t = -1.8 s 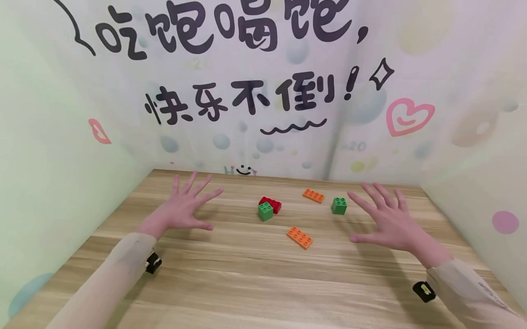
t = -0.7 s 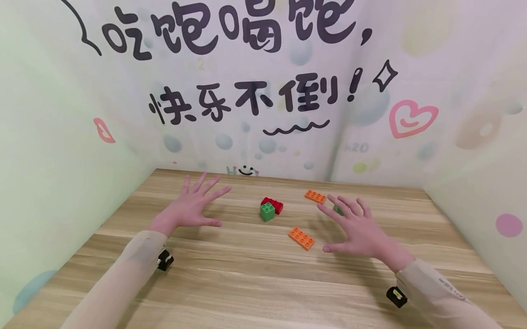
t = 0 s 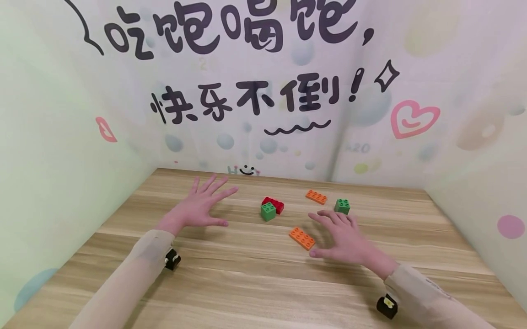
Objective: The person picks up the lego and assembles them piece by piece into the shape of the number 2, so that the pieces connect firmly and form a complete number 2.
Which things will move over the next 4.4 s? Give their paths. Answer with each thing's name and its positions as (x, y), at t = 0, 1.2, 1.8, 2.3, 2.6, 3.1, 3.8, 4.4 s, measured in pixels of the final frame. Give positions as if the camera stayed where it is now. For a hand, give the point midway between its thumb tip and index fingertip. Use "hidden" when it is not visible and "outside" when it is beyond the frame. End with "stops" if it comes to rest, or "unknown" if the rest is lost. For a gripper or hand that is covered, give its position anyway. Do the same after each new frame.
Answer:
right hand: (308, 232) (304, 240) (304, 241) (303, 241) (304, 242) (303, 242) stops

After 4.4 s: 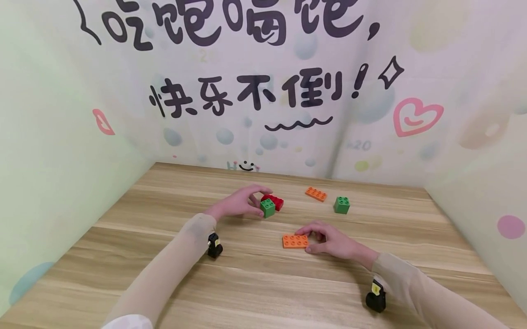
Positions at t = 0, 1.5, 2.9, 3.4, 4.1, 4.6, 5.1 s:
square green lego brick: (268, 208) (266, 213) (265, 214) (265, 214) (265, 215) (267, 216) (272, 218)
left hand: (267, 203) (264, 211) (263, 212) (262, 213) (265, 214) (270, 214) (275, 215)

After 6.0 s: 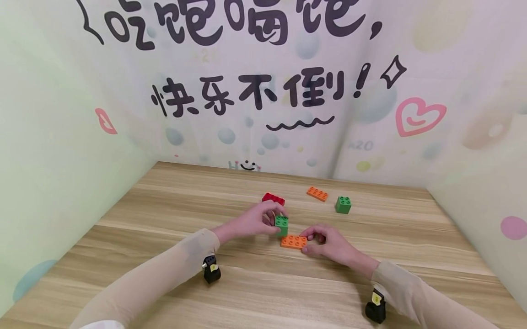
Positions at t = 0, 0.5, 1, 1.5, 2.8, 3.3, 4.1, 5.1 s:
square green lego brick: (281, 226) (285, 230) (288, 232) (288, 234) stops
left hand: (283, 223) (287, 226) (290, 229) stops

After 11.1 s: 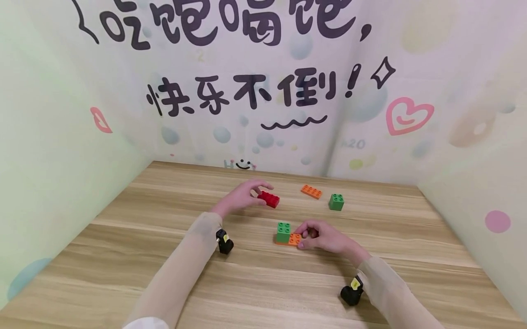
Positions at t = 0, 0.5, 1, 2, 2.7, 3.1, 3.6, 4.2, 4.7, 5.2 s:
long red lego brick: (268, 199) (268, 199) (269, 199) (267, 199) (266, 200) (266, 201) (266, 201) (271, 201) (275, 202) (278, 206)
left hand: (269, 195) (268, 193) (267, 196) (264, 198) (263, 199) (263, 199) (263, 201) (269, 200) (271, 201) (275, 205)

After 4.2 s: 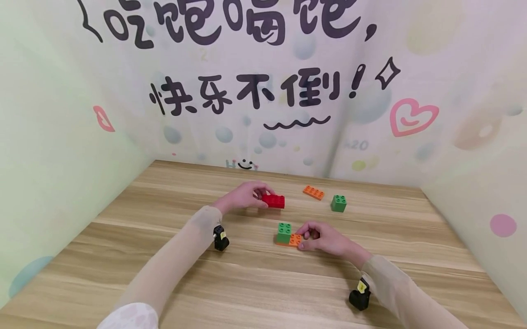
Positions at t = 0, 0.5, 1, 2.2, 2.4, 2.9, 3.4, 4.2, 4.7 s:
long red lego brick: (273, 201) (277, 202) (281, 207) (287, 216) (288, 218) (290, 221) (291, 223) stops
left hand: (271, 200) (273, 201) (277, 206) (282, 215) (283, 216) (285, 219) stops

